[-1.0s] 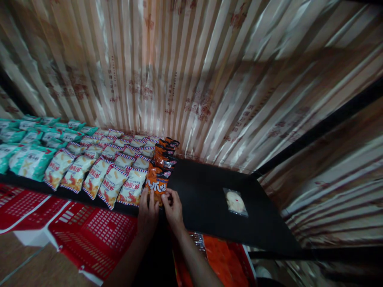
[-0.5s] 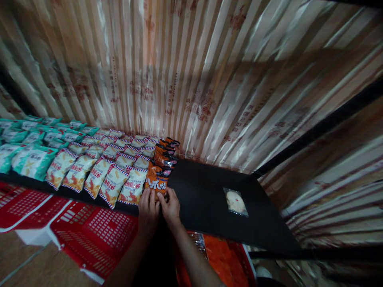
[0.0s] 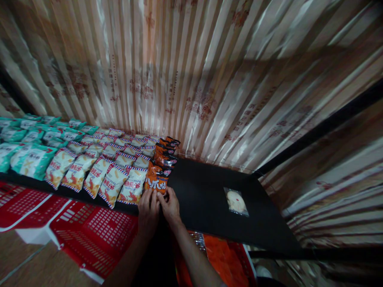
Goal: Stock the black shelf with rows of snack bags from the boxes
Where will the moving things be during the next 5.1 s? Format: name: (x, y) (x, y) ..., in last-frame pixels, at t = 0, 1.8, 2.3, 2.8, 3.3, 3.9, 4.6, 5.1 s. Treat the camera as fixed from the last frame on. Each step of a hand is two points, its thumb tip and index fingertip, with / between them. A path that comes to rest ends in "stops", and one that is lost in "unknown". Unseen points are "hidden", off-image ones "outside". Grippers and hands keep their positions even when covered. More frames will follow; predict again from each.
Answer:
left hand: (158, 202)/(156, 191) (157, 202)/(157, 192) (157, 203)/(157, 192) (157, 203)/(156, 193) (173, 225)/(171, 210) (194, 266)/(199, 248) (191, 280)/(193, 258) (190, 283)/(194, 262)
right hand: (159, 194)/(160, 191) (161, 177)/(166, 165) (159, 182)/(166, 168) (159, 194)/(167, 180) (171, 211)/(172, 197) (199, 248)/(190, 242) (205, 255)/(208, 242) (215, 261)/(219, 246)

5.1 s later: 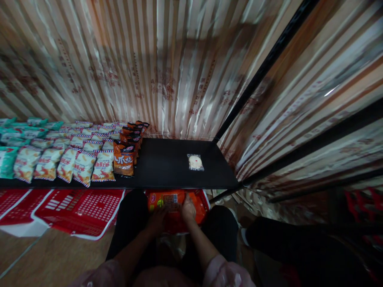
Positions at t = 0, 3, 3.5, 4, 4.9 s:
flat orange spicy strip packet: (170, 201) (160, 218) (156, 229) (154, 236) (161, 221)
left hand: (162, 221)/(168, 209) (164, 205)/(165, 210) (160, 221)/(159, 218) (158, 221)/(158, 218) unknown
right hand: (181, 204)/(185, 194) (162, 225)/(156, 225) (158, 244)/(151, 227) (155, 263)/(152, 234) (170, 220)/(169, 215)

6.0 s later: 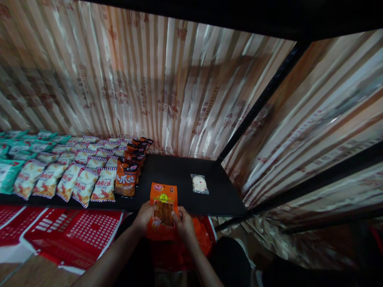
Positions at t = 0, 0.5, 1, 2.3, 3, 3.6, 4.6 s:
flat orange spicy strip packet: (163, 213) (161, 197) (160, 185) (158, 162) stops
left hand: (160, 208)/(162, 204) (155, 198)/(157, 193) unknown
right hand: (173, 211)/(173, 215) (170, 196)/(170, 199) (168, 188)/(167, 185) (165, 167)/(165, 164) (165, 162)/(165, 160) (164, 162)/(167, 157) (164, 164)/(164, 161)

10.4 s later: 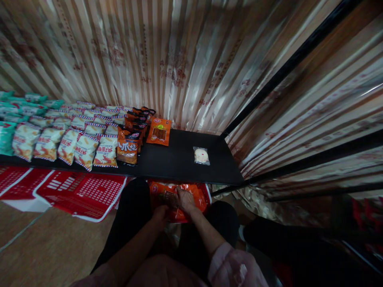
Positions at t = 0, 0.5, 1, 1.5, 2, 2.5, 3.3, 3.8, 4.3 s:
flat orange spicy strip packet: (171, 199) (171, 200) (174, 207) (178, 212) (186, 217) (187, 211) (172, 208) (169, 201) (163, 199)
left hand: (170, 208)/(170, 205) (170, 209)/(170, 206) (173, 210)/(173, 209) (175, 209)/(177, 211) (184, 209)/(183, 213) (184, 209)/(183, 202) (172, 198)/(177, 200) (169, 198)/(171, 197) (166, 192)/(168, 189)
right hand: (176, 194)/(176, 192) (174, 190)/(174, 194) (180, 197)/(178, 204) (183, 205)/(185, 213) (190, 207)/(193, 218) (190, 208)/(191, 218) (168, 214)/(165, 213) (163, 214)/(157, 206) (174, 196)/(170, 191)

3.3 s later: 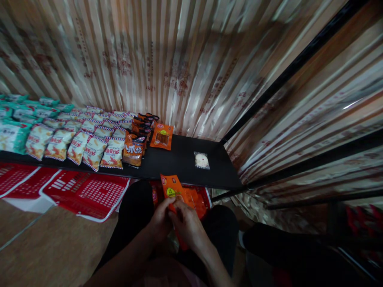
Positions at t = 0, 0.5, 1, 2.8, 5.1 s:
flat orange spicy strip packet: (176, 207) (172, 201) (167, 199) (165, 157) (166, 141)
left hand: (176, 197)/(180, 199) (173, 198)/(174, 197) (170, 192)/(172, 190) (158, 154)/(159, 150) (160, 140)/(160, 140)
right hand: (172, 212)/(169, 211) (167, 213)/(161, 205) (177, 196)/(174, 192) (174, 157)/(173, 155) (172, 142)/(172, 140)

